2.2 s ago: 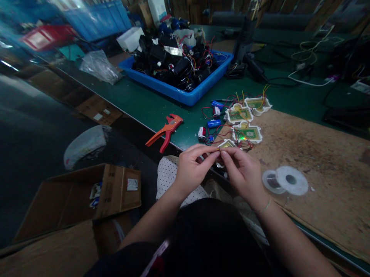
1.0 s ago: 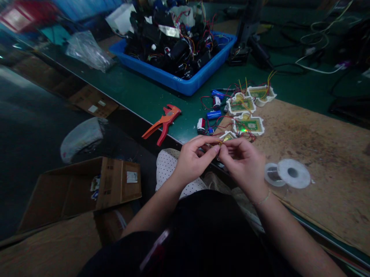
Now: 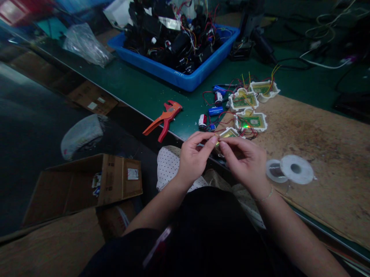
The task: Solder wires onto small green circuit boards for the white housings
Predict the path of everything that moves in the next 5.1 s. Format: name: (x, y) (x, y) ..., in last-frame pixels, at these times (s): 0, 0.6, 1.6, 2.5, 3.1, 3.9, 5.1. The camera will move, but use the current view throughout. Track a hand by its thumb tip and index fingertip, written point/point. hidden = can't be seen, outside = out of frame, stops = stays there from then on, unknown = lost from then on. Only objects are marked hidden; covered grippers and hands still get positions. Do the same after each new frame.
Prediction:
left hand: (216, 138)/(219, 138) (221, 143)/(223, 139) (216, 143)/(214, 143) (216, 146)/(217, 145) (217, 142)/(215, 144) (215, 147)/(217, 136) (204, 131)/(205, 136)

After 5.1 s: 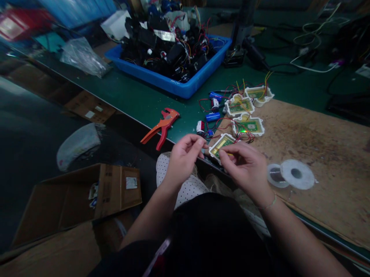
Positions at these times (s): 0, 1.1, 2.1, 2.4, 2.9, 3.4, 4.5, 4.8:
orange and red wire stripper: (162, 126) (158, 130) (182, 171) (181, 170) (181, 168) (181, 168) (191, 166) (173, 158)
left hand: (202, 139)/(203, 143) (157, 149)/(151, 133) (183, 196)/(201, 194) (183, 193)/(198, 195) (183, 192)/(198, 195) (184, 189)/(194, 196) (200, 193)/(202, 196) (186, 190)/(194, 171)
right hand: (222, 153)/(220, 155) (221, 154)/(220, 155) (218, 159)/(214, 156) (217, 160)/(213, 156) (217, 161)/(213, 155) (217, 162)/(211, 155) (222, 154)/(220, 153) (229, 148)/(229, 149)

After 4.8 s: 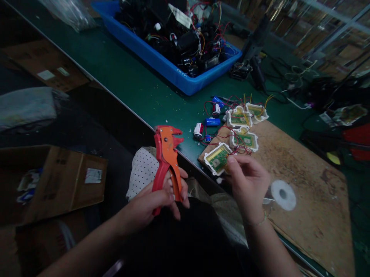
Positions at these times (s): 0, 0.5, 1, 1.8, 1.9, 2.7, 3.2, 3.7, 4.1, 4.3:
orange and red wire stripper: (168, 160) (176, 164) (200, 174) (195, 172) (196, 173) (193, 174) (196, 177) (170, 157) (152, 108) (159, 105)
white housing with circuit board and wires: (219, 158) (220, 159) (222, 161) (220, 160) (221, 159) (224, 153) (224, 152) (219, 159) (225, 162) (225, 162)
left hand: (176, 200)/(187, 177) (173, 211)/(188, 173) (192, 215)/(218, 196) (187, 209)/(211, 194) (187, 207)/(210, 196) (185, 206)/(200, 203) (191, 212)/(203, 206) (183, 196)/(189, 170) (160, 125)/(145, 109) (166, 116)/(149, 98)
right hand: (229, 160)/(228, 160) (231, 159)/(229, 160) (228, 161)/(227, 161) (225, 161)/(226, 160) (225, 162)/(225, 159) (221, 166)/(220, 162) (223, 164)/(221, 162) (222, 164)/(221, 163) (279, 178)/(321, 156) (330, 217)/outside

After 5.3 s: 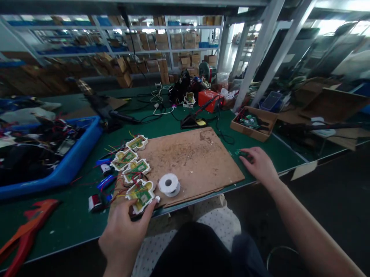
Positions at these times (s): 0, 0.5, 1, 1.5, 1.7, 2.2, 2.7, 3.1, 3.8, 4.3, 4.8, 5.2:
white housing with circuit board and wires: (140, 197) (145, 195) (144, 196) (141, 194) (142, 194) (141, 195) (141, 196) (141, 200) (140, 199) (138, 194) (134, 192) (128, 188)
white solder wire spool: (169, 185) (169, 185) (169, 185) (169, 185) (169, 185) (169, 185) (171, 183) (166, 174) (166, 174) (166, 175) (165, 173) (164, 177)
small green circuit board: (243, 154) (234, 152) (223, 150) (170, 178) (161, 185) (156, 189) (167, 187) (164, 177) (163, 178) (163, 179) (163, 178) (160, 181)
left hand: (151, 201)/(135, 201) (152, 200)/(139, 202) (153, 203)/(139, 204) (155, 206)/(142, 202) (153, 208)/(143, 202) (152, 209)/(143, 202) (149, 211)/(146, 204) (147, 222)/(144, 212) (145, 199)/(143, 198) (152, 198)/(152, 192) (153, 194)/(155, 189) (150, 191)/(153, 187)
right hand: (242, 156)/(241, 151) (238, 148)/(238, 150) (225, 147)/(224, 152) (167, 177)/(169, 174) (157, 185)/(162, 187) (155, 187)/(157, 186) (172, 192)/(173, 165) (167, 183)/(169, 163) (169, 182)/(171, 163) (169, 183)/(170, 165) (170, 182)/(167, 166) (171, 187)/(167, 171)

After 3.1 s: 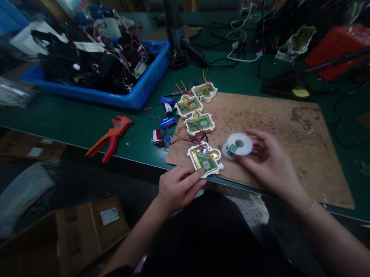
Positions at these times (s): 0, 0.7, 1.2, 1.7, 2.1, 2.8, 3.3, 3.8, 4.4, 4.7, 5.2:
white housing with circuit board and wires: (205, 160) (207, 160) (208, 156) (206, 152) (201, 145) (206, 146) (201, 152) (198, 148) stops
black and red soldering iron: (347, 57) (347, 57) (347, 57) (347, 57) (347, 57) (349, 86) (351, 121) (305, 147) (299, 144) (300, 145) (297, 149)
left hand: (201, 181)/(202, 172) (208, 161)/(206, 159) (216, 164)/(220, 159) (221, 161)/(224, 157) (218, 156)/(224, 154) (223, 157)/(226, 158) (223, 157)/(226, 157) (225, 156)/(223, 155) (227, 155)/(227, 158) (225, 164)/(232, 158) (226, 157)/(226, 160)
right hand: (236, 157)/(245, 133) (239, 157)/(247, 134) (239, 158)/(246, 136) (240, 158)/(242, 136) (239, 164)/(241, 142) unknown

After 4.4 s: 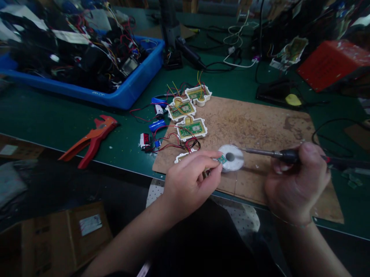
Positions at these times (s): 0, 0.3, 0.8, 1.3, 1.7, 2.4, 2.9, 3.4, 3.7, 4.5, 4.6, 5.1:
black and red soldering iron: (292, 156) (292, 155) (288, 159) (276, 163) (271, 162) (268, 162) (268, 162) (270, 163) (269, 162) (272, 165) stops
left hand: (218, 167)/(218, 170) (215, 176)/(223, 171) (216, 168)/(217, 172) stops
right hand: (305, 147)/(296, 160) (318, 146)/(297, 156) (314, 147)/(293, 158) (286, 153)/(287, 163) (278, 152)/(282, 163) (277, 151)/(281, 163) (277, 153)/(280, 164) (281, 153)/(283, 162) (277, 153)/(282, 164) (284, 157)/(287, 166) stops

